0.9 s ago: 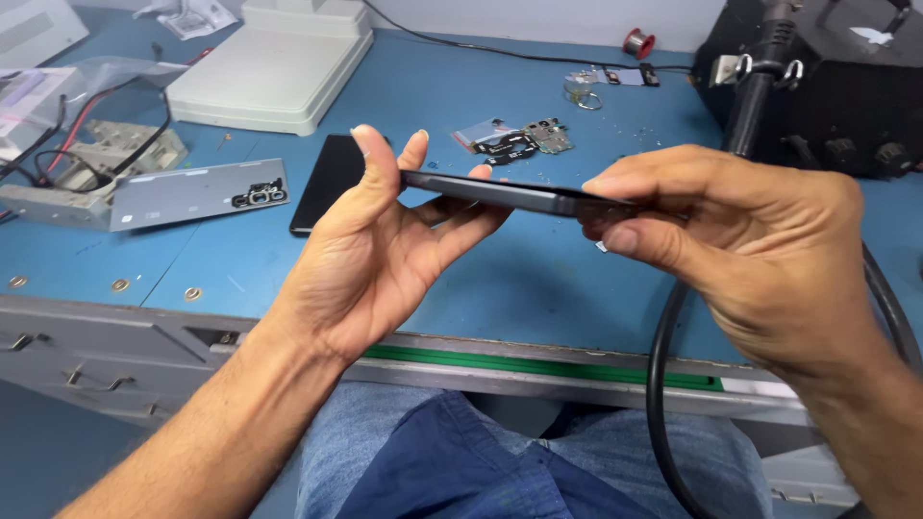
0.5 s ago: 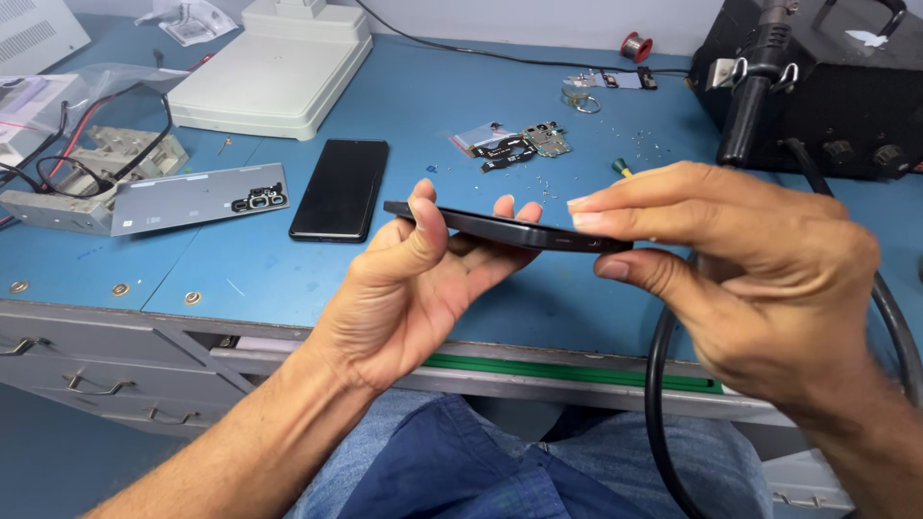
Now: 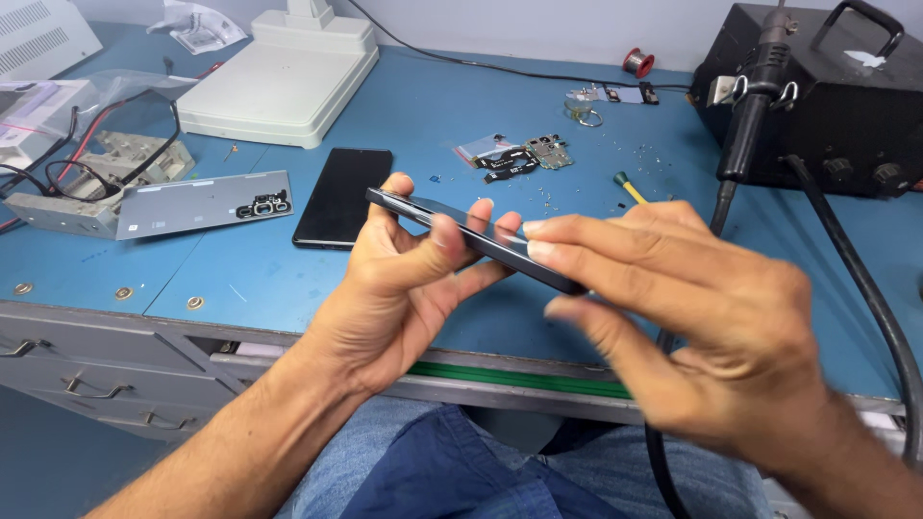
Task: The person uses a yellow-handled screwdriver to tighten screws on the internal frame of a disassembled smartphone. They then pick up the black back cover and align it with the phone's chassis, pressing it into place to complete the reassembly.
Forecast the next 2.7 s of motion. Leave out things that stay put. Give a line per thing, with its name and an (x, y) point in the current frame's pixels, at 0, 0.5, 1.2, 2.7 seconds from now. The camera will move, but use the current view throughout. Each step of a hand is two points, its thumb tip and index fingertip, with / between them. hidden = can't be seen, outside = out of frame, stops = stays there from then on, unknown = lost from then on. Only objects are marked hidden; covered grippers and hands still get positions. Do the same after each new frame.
dark gray smartphone being reassembled: (473, 239) (483, 226) (518, 278) (530, 282)
left hand: (450, 220)/(425, 173) (486, 227)/(414, 161) (540, 314)/(478, 197) (560, 314)/(507, 130)
right hand: (568, 288)/(545, 246) (568, 297)/(569, 245) (565, 333)/(511, 248) (539, 240)/(522, 215)

